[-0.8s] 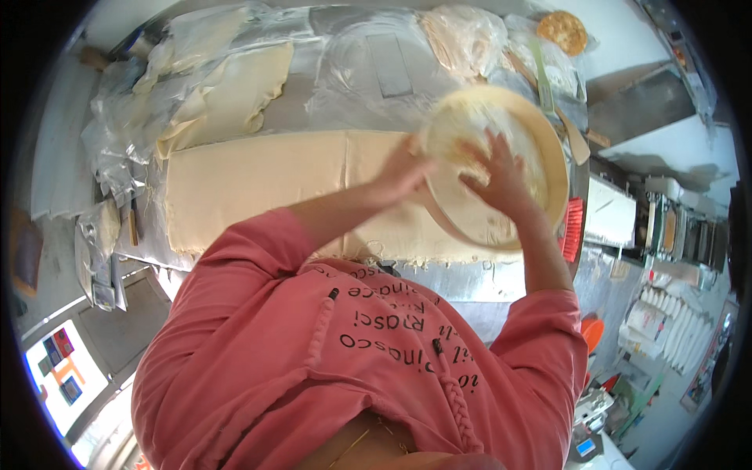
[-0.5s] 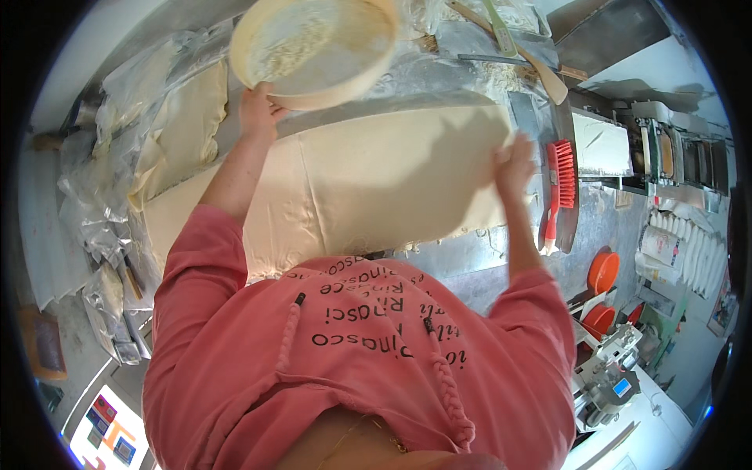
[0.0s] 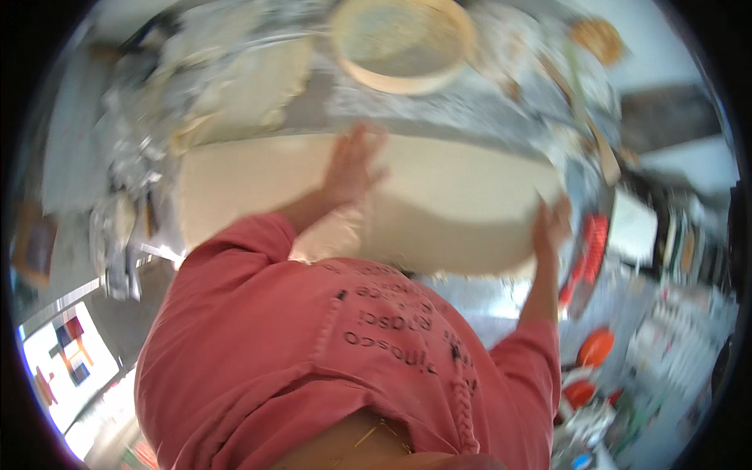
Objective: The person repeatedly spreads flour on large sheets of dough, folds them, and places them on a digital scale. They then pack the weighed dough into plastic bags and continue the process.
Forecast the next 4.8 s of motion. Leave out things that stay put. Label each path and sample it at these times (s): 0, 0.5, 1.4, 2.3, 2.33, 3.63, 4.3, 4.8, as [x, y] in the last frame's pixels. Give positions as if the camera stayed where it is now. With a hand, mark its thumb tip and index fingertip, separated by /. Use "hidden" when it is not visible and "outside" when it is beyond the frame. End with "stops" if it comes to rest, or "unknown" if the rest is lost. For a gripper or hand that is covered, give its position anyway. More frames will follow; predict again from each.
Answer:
short sheet of dough: [247, 89] [253, 91] [206, 117] [244, 187] [244, 188] [255, 198] [286, 217] [286, 217]
left hand: [381, 165]/[373, 126] [217, 125]/[206, 114] [137, 129]/[152, 126] [205, 211]/[206, 217] [204, 213]/[205, 218] [246, 208]/[230, 183] [316, 251]/[293, 243] [496, 232]/[492, 220]
right hand: [539, 203]/[559, 195] [345, 103]/[349, 101] [321, 117]/[333, 108] [349, 219]/[355, 224] [349, 218]/[355, 224] [357, 211]/[360, 217] [600, 264]/[600, 264] [702, 171]/[700, 166]

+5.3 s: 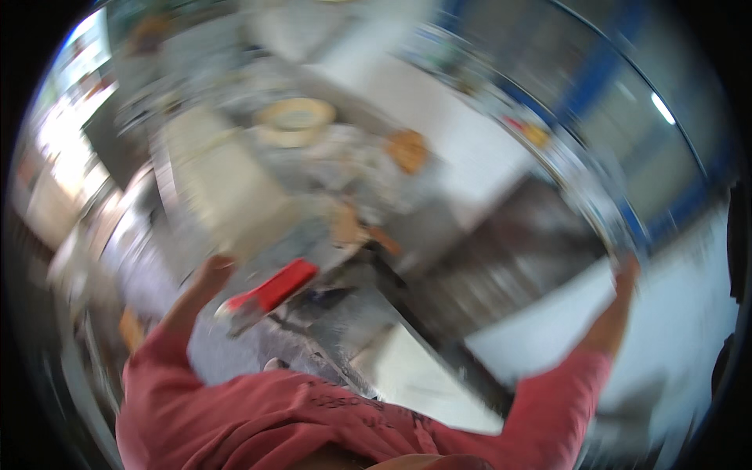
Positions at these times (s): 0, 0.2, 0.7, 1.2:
dark phone in a clear plastic bag: [613, 239] [588, 239] [529, 281] [435, 333]
left hand: [229, 268]/[232, 266] [274, 296]/[274, 283] [363, 294]/[361, 289] [435, 315]/[436, 316]
right hand: [614, 257]/[625, 249] [566, 231]/[574, 230] [576, 253]/[580, 252] [429, 359]/[431, 352]

